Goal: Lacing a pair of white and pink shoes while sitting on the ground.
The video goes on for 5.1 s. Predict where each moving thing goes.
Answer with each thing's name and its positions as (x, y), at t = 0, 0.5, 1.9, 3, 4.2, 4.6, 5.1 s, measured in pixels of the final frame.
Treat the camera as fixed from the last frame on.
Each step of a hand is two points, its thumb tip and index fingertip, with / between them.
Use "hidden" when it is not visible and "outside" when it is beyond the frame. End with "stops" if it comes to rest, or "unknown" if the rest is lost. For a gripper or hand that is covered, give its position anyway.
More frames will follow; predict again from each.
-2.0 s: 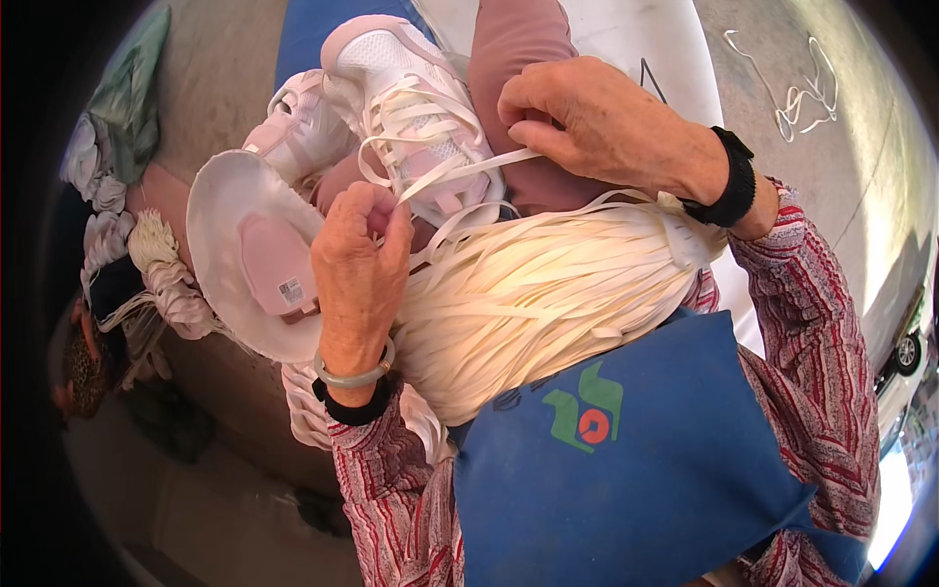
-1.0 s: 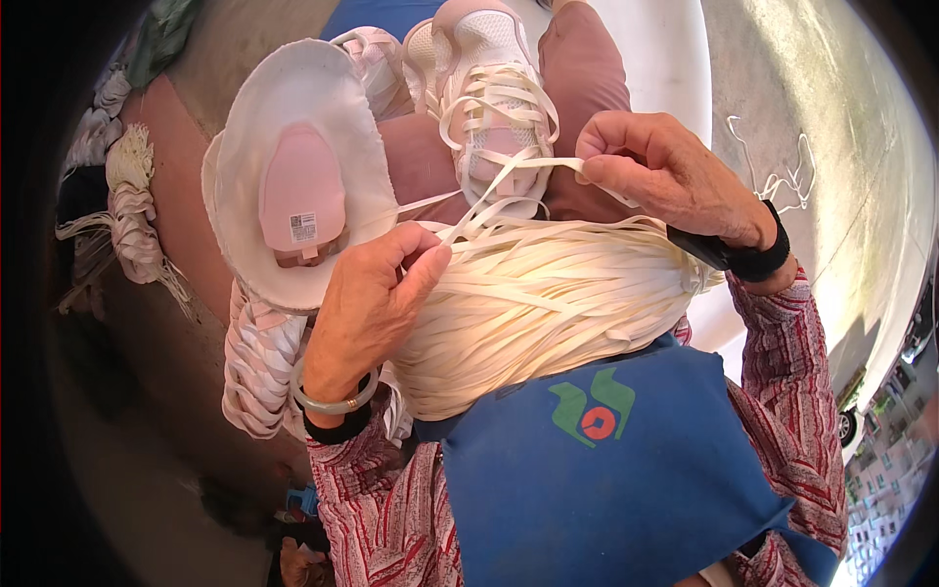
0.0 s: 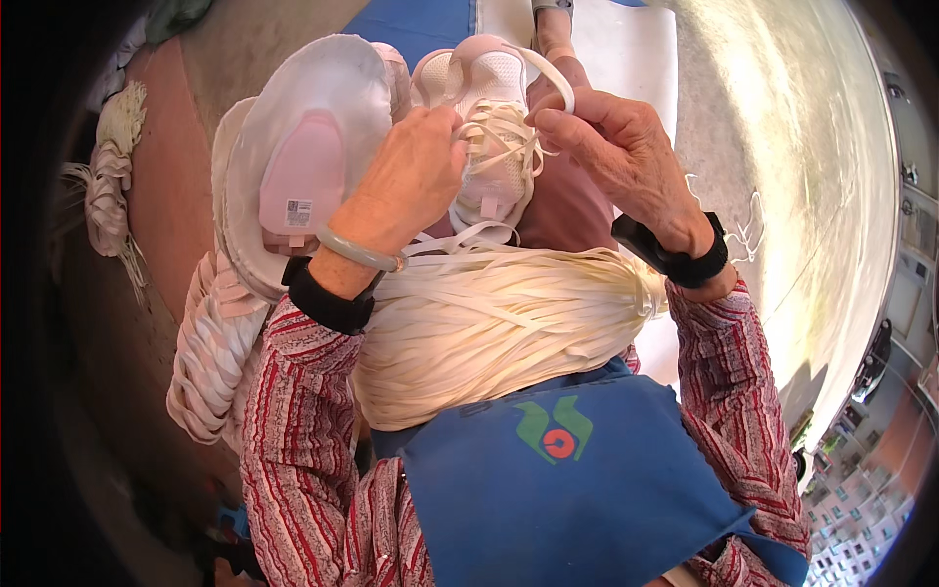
flat white shoelace: (506, 129) (520, 127) (472, 141) (477, 154) (467, 166) (472, 172) (452, 165)
left hand: (460, 137)/(451, 121) (492, 108)/(480, 127) (434, 159)/(431, 152) (437, 200)/(430, 201) (417, 192)/(412, 199) (456, 179)/(463, 201) (408, 190)/(407, 189)
right hand: (548, 121)/(549, 137) (568, 90)/(558, 102) (538, 160)/(526, 144) (523, 192)/(517, 181) (512, 178)/(516, 177) (506, 195)/(500, 181) (496, 218)/(491, 200)

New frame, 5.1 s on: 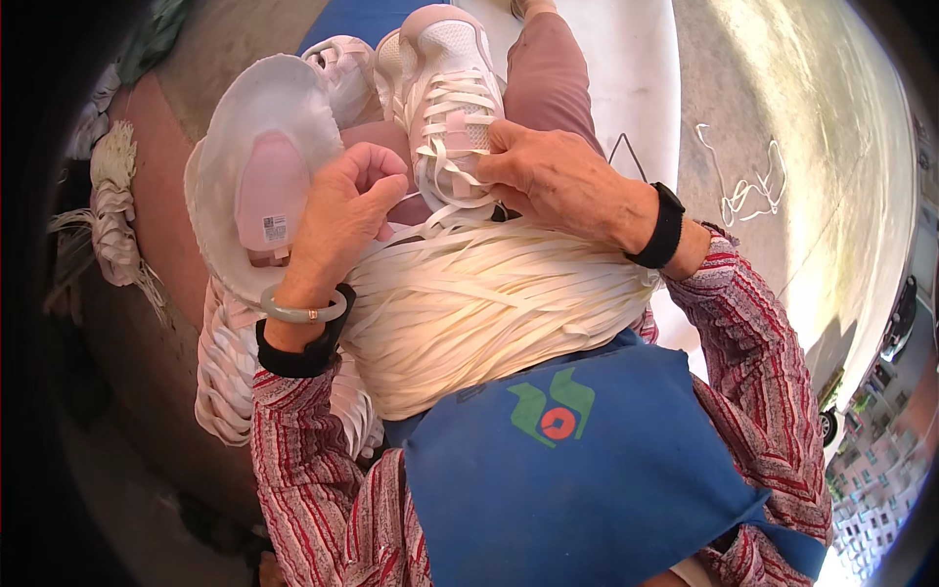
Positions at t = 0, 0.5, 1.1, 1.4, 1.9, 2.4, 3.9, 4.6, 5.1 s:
flat white shoelace: (446, 147) (450, 130) (471, 134) (455, 116) (463, 117) (458, 134) (446, 120) (458, 116) (458, 147)
left hand: (404, 178)/(404, 177) (441, 145)/(436, 138) (461, 73)/(435, 114) (420, 116)/(413, 140) (428, 125)/(420, 134) (412, 140)/(393, 162) (388, 85)/(394, 87) (414, 116)/(402, 114) (422, 198)/(405, 215)
right hand: (500, 194)/(492, 176) (472, 117)/(466, 135) (489, 168)/(492, 131) (493, 149)/(498, 149) (516, 68)/(497, 77) (502, 122)/(491, 126) (512, 59)/(505, 65) (506, 106)/(514, 80) (545, 180)/(532, 188)

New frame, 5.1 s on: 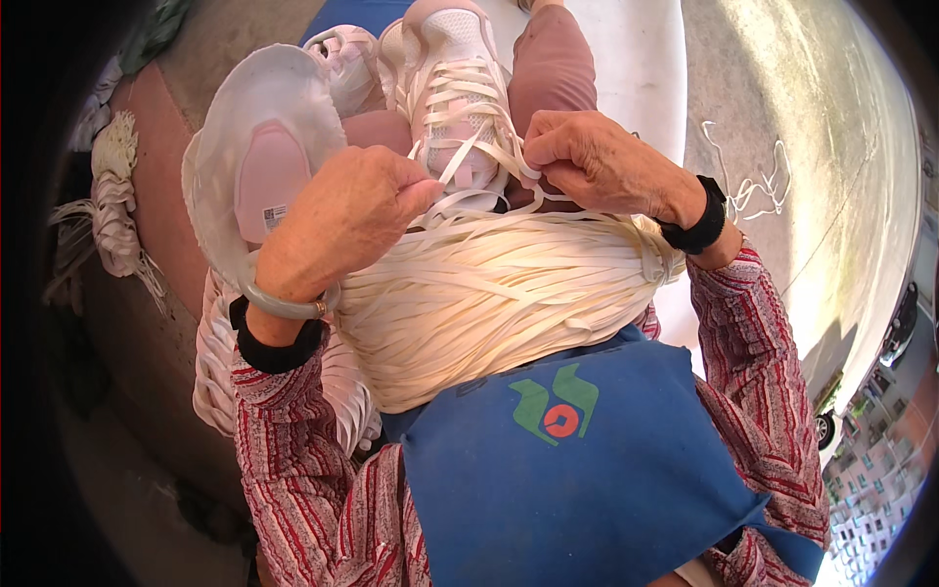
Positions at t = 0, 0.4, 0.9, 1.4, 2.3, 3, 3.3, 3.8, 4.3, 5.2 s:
flat white shoelace: (469, 135) (463, 137) (462, 130) (474, 133) (467, 115) (459, 104) (500, 77) (448, 72) (452, 71) (424, 134)
left hand: (432, 185)/(413, 203) (395, 129)/(397, 140) (417, 115)/(405, 116) (421, 166)/(410, 164) (424, 131)/(414, 150) (392, 92)/(404, 115) (467, 97)/(460, 98) (390, 32)/(393, 58) (324, 28)/(302, 71) (381, 227)/(407, 248)
right hand: (558, 171)/(544, 178) (547, 146)/(537, 148) (507, 111)/(503, 104) (523, 113)/(524, 104) (535, 70)/(538, 81) (574, 155)/(580, 168) (522, 121)/(521, 116) (478, 99)/(479, 102) (489, 107)/(489, 115) (507, 318)/(518, 301)

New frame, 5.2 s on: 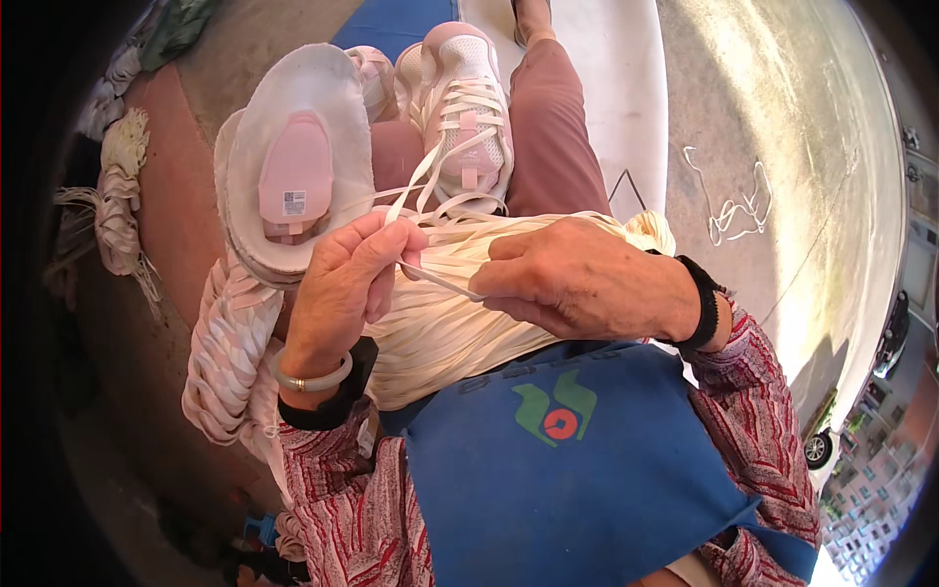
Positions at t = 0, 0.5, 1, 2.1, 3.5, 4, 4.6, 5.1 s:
flat white shoelace: (443, 150) (454, 169) (468, 158) (474, 144) (466, 128) (463, 126) (466, 121) (472, 121)
left hand: (400, 227)/(420, 249) (474, 316)/(474, 329) (535, 373)/(528, 358) (440, 128)/(432, 128) (424, 103)/(422, 116) (442, 72)/(427, 75) (433, 164)/(412, 160) (454, 186)/(436, 180)
right hand: (507, 312)/(517, 298) (527, 147)/(522, 137) (500, 122)/(506, 114) (506, 130)/(516, 124) (532, 103)/(538, 102) (512, 120)/(515, 119) (514, 120)/(513, 119) (534, 92)/(537, 93)

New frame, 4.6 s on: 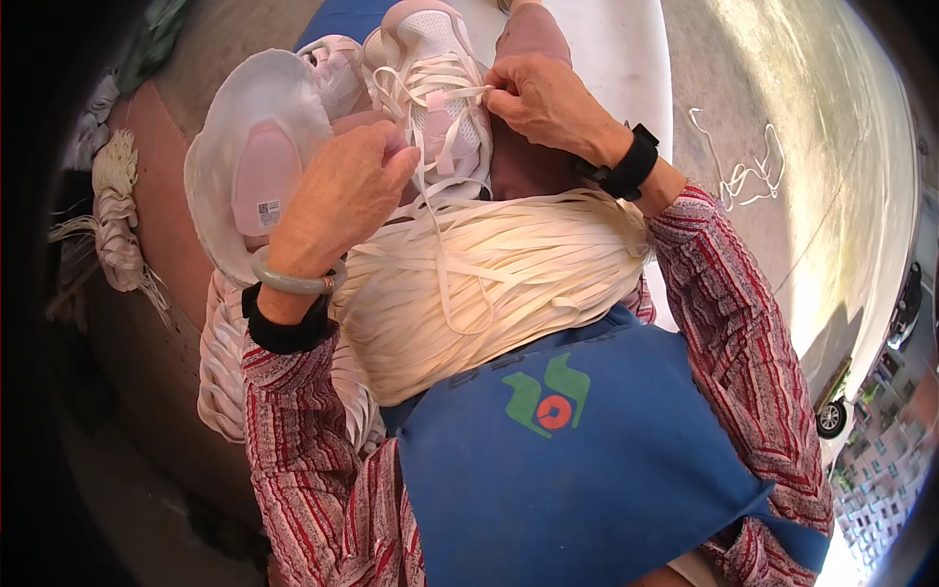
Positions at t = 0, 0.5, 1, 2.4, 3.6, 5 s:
flat white shoelace: (440, 103) (448, 102) (433, 105) (465, 103) (439, 127) (465, 117)
left hand: (407, 154)/(387, 151) (435, 173)/(416, 168) (417, 152)/(436, 183) (394, 183)/(420, 191) (435, 245)/(430, 241) (167, 226)/(194, 254)
right hand: (494, 95)/(495, 94) (513, 64)/(518, 64) (460, 154)/(452, 141) (414, 311)/(415, 293) (470, 145)/(482, 172) (575, 157)/(583, 187)

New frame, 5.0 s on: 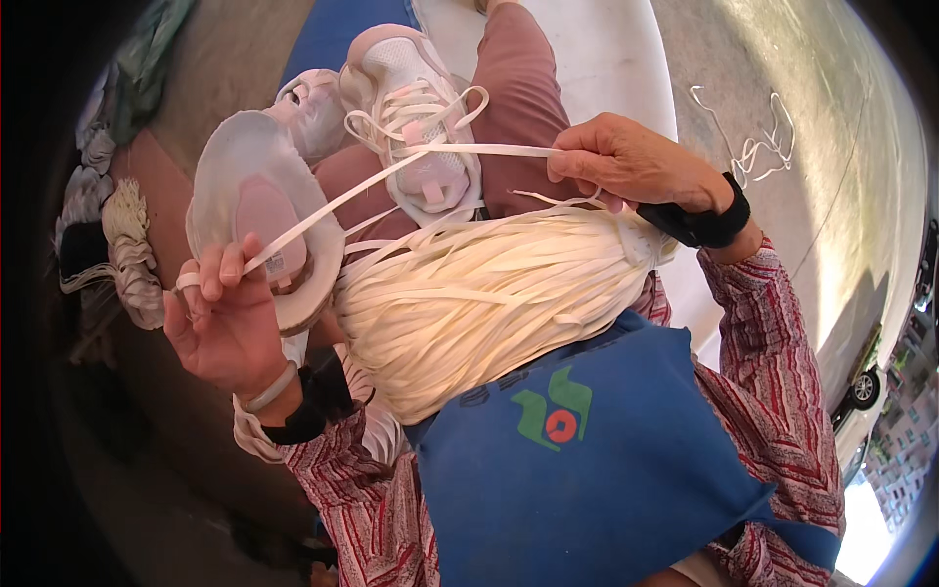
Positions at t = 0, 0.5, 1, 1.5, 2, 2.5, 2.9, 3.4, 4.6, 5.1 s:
left hand: (170, 294)/(200, 316) (347, 248)/(349, 208) (378, 219)/(376, 216) (392, 218)/(381, 214) (333, 197)/(325, 187) (373, 240)/(378, 228) (357, 195)/(355, 187) (383, 185)/(379, 183) (396, 166)/(392, 167) (411, 178)/(404, 163)
right hand: (556, 161)/(569, 190) (577, 165)/(595, 186) (569, 164)/(583, 183) (574, 147)/(569, 161) (546, 190)/(539, 182) (498, 146)/(498, 144) (508, 126)/(504, 120) (496, 140)/(494, 136) (510, 138)/(506, 134) (505, 149)/(510, 130)

